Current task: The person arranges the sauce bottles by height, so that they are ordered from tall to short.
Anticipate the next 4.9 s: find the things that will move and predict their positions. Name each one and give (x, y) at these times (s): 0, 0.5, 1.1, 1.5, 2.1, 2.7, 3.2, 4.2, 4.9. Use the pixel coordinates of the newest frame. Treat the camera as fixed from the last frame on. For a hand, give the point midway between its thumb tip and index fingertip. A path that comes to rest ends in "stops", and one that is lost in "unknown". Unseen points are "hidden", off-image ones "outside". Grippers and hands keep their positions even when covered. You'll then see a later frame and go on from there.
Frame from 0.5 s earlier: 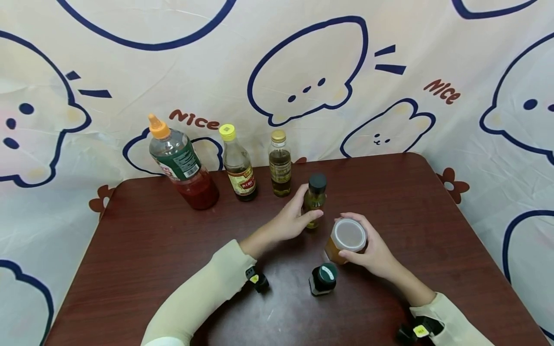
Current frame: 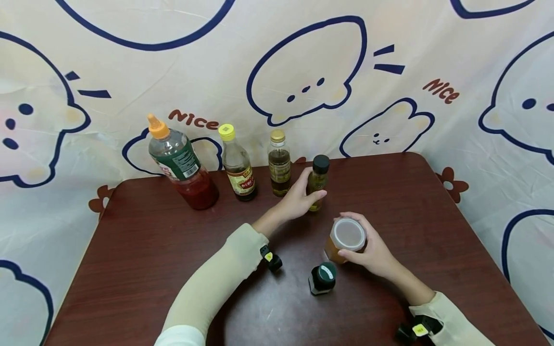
small oil bottle with black cap: (317, 182) (318, 173) (321, 168) stops
left hand: (317, 179) (318, 168) (321, 163) stops
right hand: (335, 232) (335, 232) (335, 232) (335, 232) (335, 232) (335, 232) (335, 233) (359, 234) (327, 269)

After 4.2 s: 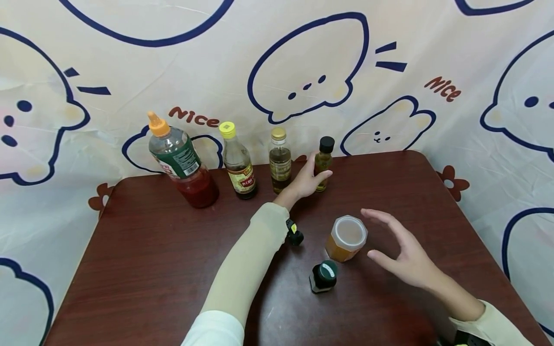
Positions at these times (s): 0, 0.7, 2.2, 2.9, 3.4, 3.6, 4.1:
small dark green bottle: (324, 277) (324, 277) (324, 279) (333, 285) (355, 287) (366, 286) (397, 266)
right hand: (360, 233) (328, 268) (304, 284) (313, 291) (336, 292) (347, 292) (378, 272)

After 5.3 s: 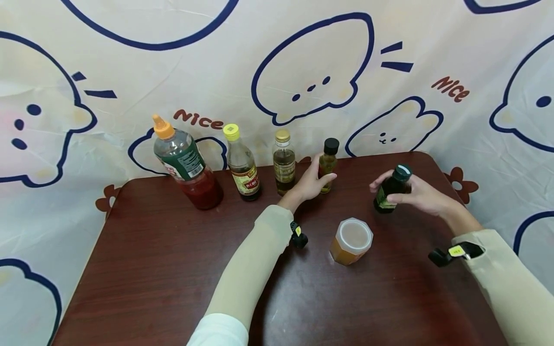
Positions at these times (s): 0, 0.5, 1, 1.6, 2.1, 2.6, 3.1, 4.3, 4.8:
small dark green bottle: (392, 189) (372, 170) (361, 169) stops
right hand: (375, 190) (356, 170) (345, 170) (344, 171) (347, 166) (376, 168) (393, 192) (347, 231) (340, 238)

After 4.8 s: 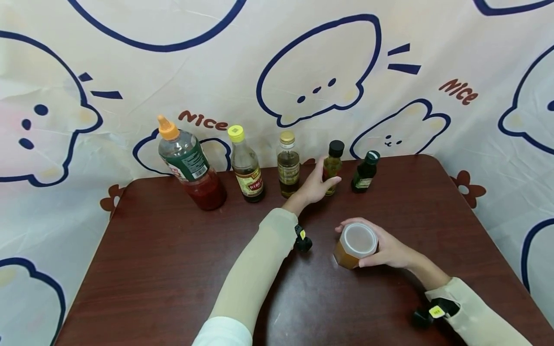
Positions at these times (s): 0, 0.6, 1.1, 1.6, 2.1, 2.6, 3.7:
honey jar with translucent white lid: (356, 245) (355, 246) (372, 232) (396, 206) (406, 183) (409, 174) (406, 173)
right hand: (344, 242) (345, 243) (362, 227) (385, 199) (397, 174) (400, 164) (398, 160)

